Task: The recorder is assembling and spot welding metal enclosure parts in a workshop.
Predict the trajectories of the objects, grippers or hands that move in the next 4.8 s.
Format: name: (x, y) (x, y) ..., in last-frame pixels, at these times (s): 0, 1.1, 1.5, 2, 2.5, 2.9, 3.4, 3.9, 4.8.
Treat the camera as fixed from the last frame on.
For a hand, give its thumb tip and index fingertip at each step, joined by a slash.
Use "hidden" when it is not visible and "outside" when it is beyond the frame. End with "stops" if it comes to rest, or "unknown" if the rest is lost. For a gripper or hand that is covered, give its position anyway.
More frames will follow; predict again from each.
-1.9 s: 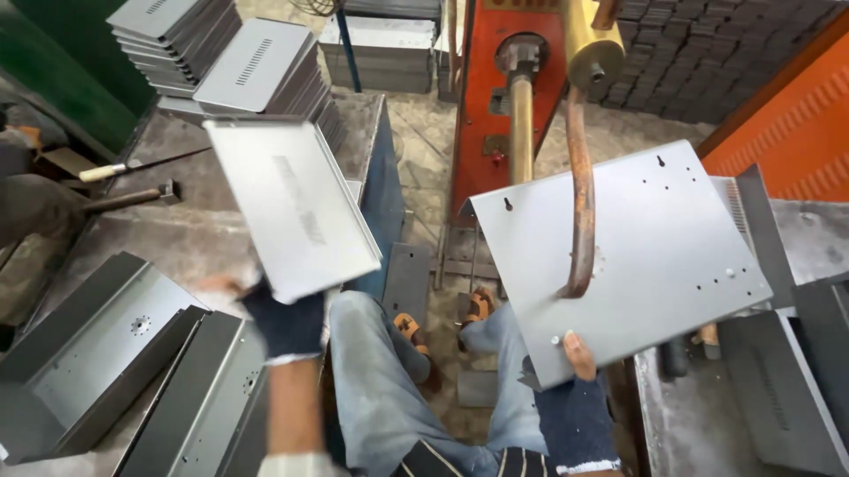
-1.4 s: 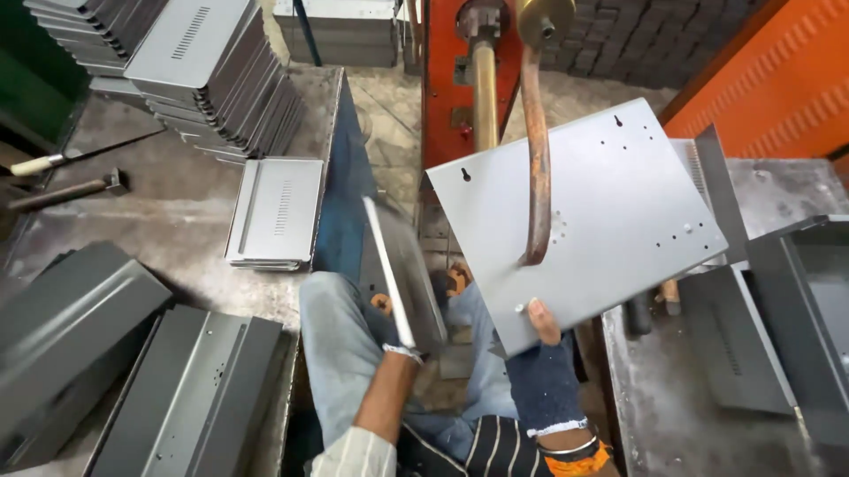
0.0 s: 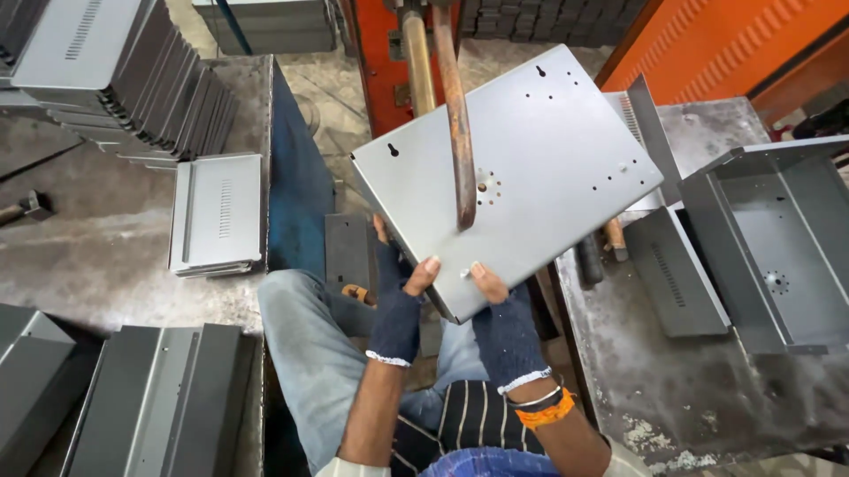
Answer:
grey sheet-metal enclosure body: (504, 179) (503, 118) (501, 121) (503, 120) (507, 177) (515, 156) (516, 141) (520, 142) (508, 132)
vented metal end panel: (395, 238) (401, 179) (400, 176) (405, 185) (481, 275) (499, 261) (506, 250) (512, 251) (511, 242)
left hand: (435, 263)/(378, 214) (468, 260)/(389, 179) (465, 255)/(390, 174) (467, 264)/(395, 183) (393, 229)/(393, 189) (414, 225)/(427, 213) (415, 224)/(425, 210) (419, 229)/(427, 213) (418, 241)/(394, 202)
right hand: (486, 314)/(473, 274) (507, 186)/(508, 169) (505, 183)/(503, 172) (504, 194)/(503, 180) (573, 212)/(555, 194) (588, 189)/(574, 185) (593, 182)/(571, 179) (595, 173)/(563, 165) (585, 159)/(562, 157)

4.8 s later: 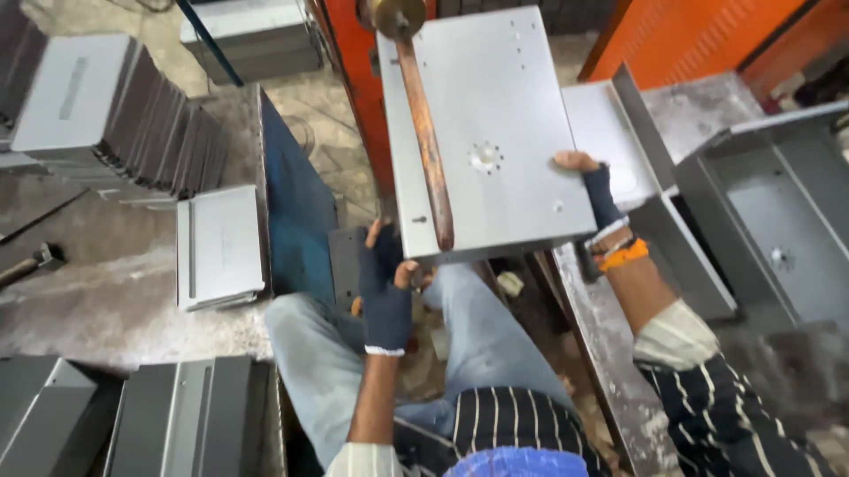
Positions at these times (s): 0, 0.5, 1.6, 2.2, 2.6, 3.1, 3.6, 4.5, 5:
grey sheet-metal enclosure body: (486, 143) (453, 149) (500, 168) (485, 205) (471, 208) (458, 206) (451, 210) (454, 215) (482, 231)
vented metal end panel: (501, 249) (458, 262) (475, 271) (426, 283) (431, 289) (433, 298) (432, 304) (427, 298) (402, 273)
wooden-handled ball-peen hammer: (605, 203) (605, 203) (605, 203) (605, 203) (619, 191) (536, 363) (528, 353) (574, 241) (585, 207)
left hand: (410, 258)/(383, 224) (364, 261)/(361, 240) (429, 257)/(384, 220) (429, 272)/(394, 238) (436, 273)/(394, 245) (424, 278)/(382, 258) (423, 277)/(370, 264) (421, 268)/(357, 247) (400, 238)/(365, 212)
right hand: (564, 160)/(543, 160) (524, 170)/(494, 173) (548, 202)/(517, 196) (546, 215)/(559, 202) (600, 210)/(621, 199) (520, 346)/(521, 314) (537, 317)/(520, 303) (552, 209)/(556, 227) (598, 167)/(606, 155)

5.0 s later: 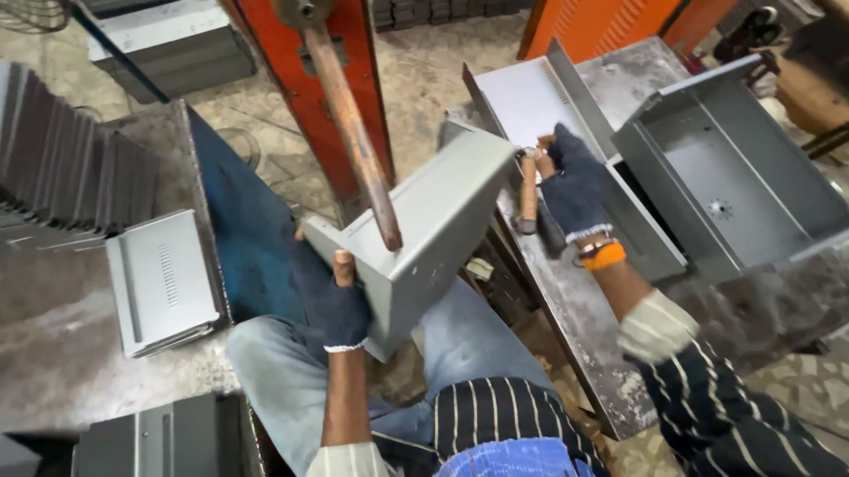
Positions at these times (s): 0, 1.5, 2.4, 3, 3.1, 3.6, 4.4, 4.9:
grey sheet-metal enclosure body: (424, 232) (493, 185) (491, 178) (451, 292) (422, 306) (275, 268) (255, 231) (257, 233)
vented metal end panel: (348, 285) (381, 262) (385, 263) (374, 316) (398, 309) (409, 268) (409, 237) (410, 240)
left hand: (338, 250)/(303, 226) (389, 267)/(363, 213) (334, 228)/(362, 207) (297, 296)/(324, 283) (304, 293)/(326, 291) (346, 221)/(320, 250) (332, 195)/(313, 219) (335, 203)/(316, 220)
right hand: (534, 155)/(541, 143) (421, 183)/(446, 188) (410, 173)/(436, 182) (451, 226)/(469, 253) (480, 233)/(480, 256) (427, 267)/(422, 211) (398, 270)/(406, 206) (401, 269)/(409, 207)

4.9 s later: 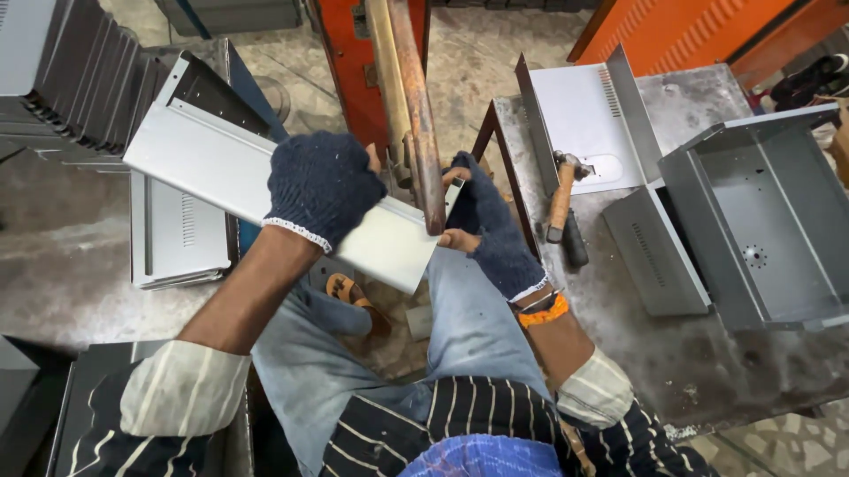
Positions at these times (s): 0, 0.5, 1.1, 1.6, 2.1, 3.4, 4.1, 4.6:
grey sheet-metal enclosure body: (292, 179) (298, 189) (308, 164) (311, 162) (404, 320) (751, 217) stops
vented metal end panel: (448, 212) (449, 217) (454, 187) (452, 189) (543, 301) (792, 259) stops
grey sheet-metal enclosure body: (93, 391) (93, 391) (93, 391) (93, 391) (93, 391) (93, 391) (175, 401) (116, 427)
left hand: (376, 161)/(352, 175) (378, 171)/(359, 180) (392, 141)/(376, 138) (392, 154)/(375, 153) (460, 258)/(430, 284) (378, 287)/(382, 247) (180, 401)/(150, 378) (179, 313)/(164, 263)
right hand: (432, 240)/(450, 178) (440, 243)/(455, 181) (469, 169)/(461, 136) (466, 177)/(459, 150) (541, 212)/(518, 218) (411, 324)/(406, 316) (293, 424)/(240, 388) (252, 431)/(252, 300)

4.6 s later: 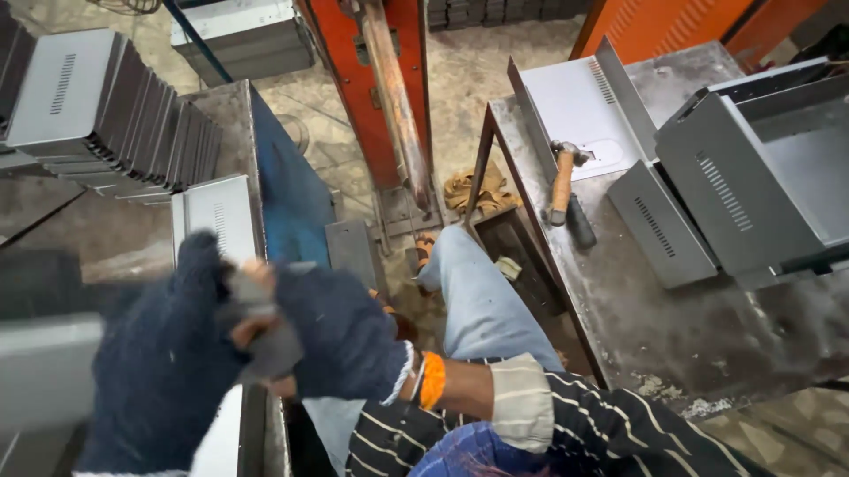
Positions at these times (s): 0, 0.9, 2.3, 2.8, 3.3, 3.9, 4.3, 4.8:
grey sheet-metal enclosure body: (146, 351) (659, 146) (426, 148) (426, 150) (432, 156) (418, 164) (431, 168) (441, 129)
vented metal end panel: (216, 219) (216, 219) (205, 231) (262, 241) (285, 266) (358, 264) (361, 247) (369, 203)
left hand: (197, 286)/(186, 253) (546, 232)/(543, 223) (255, 224)/(228, 216) (287, 264)/(301, 253) (325, 284)/(351, 272) (343, 269)/(377, 284) (351, 245)/(382, 230) (435, 269)/(360, 204)
right hand: (260, 386)/(253, 265) (564, 232)/(549, 220) (458, 277)/(455, 247) (458, 274)/(450, 241) (465, 249)/(459, 235) (465, 288)/(449, 248) (460, 281)/(446, 245) (458, 200)/(452, 194)

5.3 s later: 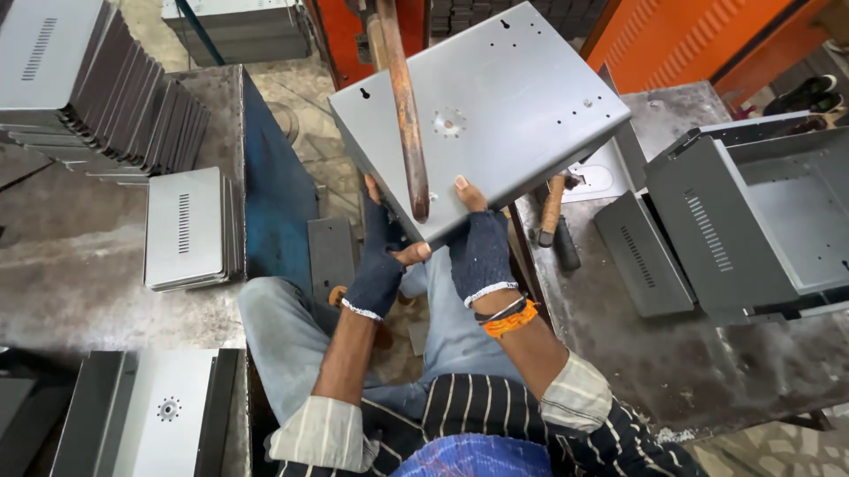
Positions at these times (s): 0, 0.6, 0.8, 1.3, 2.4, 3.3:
grey sheet-metal enclosure body: (478, 123) (473, 112) (477, 106) (464, 140) (475, 123) (490, 123)
vented metal end panel: (375, 179) (372, 165) (375, 168) (398, 243) (473, 237) (502, 230)
left hand: (431, 250)/(365, 174) (432, 241)/(364, 166) (430, 244)/(360, 172) (373, 234)/(319, 192) (379, 220)/(393, 202) (420, 230)/(398, 187)
right hand: (463, 185)/(455, 186) (463, 182)/(455, 176) (464, 181)/(453, 180) (490, 212)/(486, 206) (553, 168)/(539, 163) (568, 152)/(541, 150)

